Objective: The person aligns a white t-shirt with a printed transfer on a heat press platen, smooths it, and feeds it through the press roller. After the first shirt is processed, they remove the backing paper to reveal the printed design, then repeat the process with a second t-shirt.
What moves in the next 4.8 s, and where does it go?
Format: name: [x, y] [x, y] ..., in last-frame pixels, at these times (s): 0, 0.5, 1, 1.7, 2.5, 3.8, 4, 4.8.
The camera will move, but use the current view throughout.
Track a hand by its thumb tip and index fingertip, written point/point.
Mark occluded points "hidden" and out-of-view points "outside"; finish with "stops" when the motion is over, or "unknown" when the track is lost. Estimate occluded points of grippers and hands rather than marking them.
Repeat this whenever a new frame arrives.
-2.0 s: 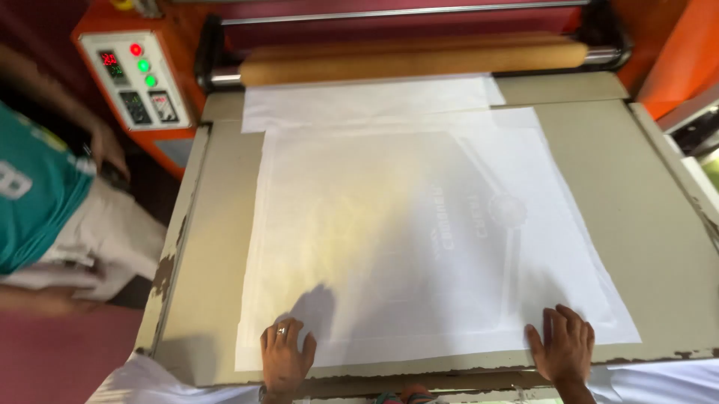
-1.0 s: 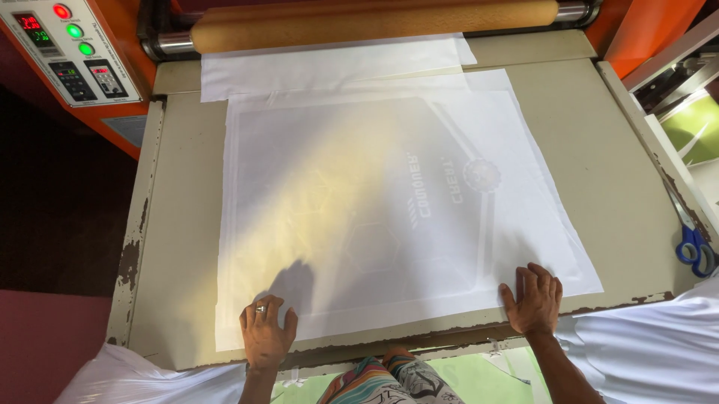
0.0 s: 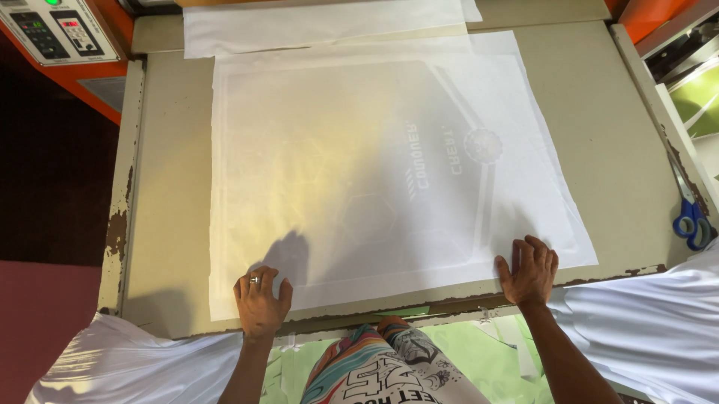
left hand: [283, 279]/[276, 273] [283, 280]/[275, 273] [284, 281]/[277, 274] [283, 282]/[275, 275] [281, 280]/[271, 274] [434, 400]/[417, 400] [426, 349]/[420, 355] [370, 271]/[359, 257]
right hand: [500, 258]/[517, 244] [500, 258]/[517, 244] [500, 259]/[517, 245] [498, 259]/[518, 243] [515, 259]/[545, 254] [498, 258]/[520, 240] [490, 263]/[505, 242] [430, 263]/[435, 245]

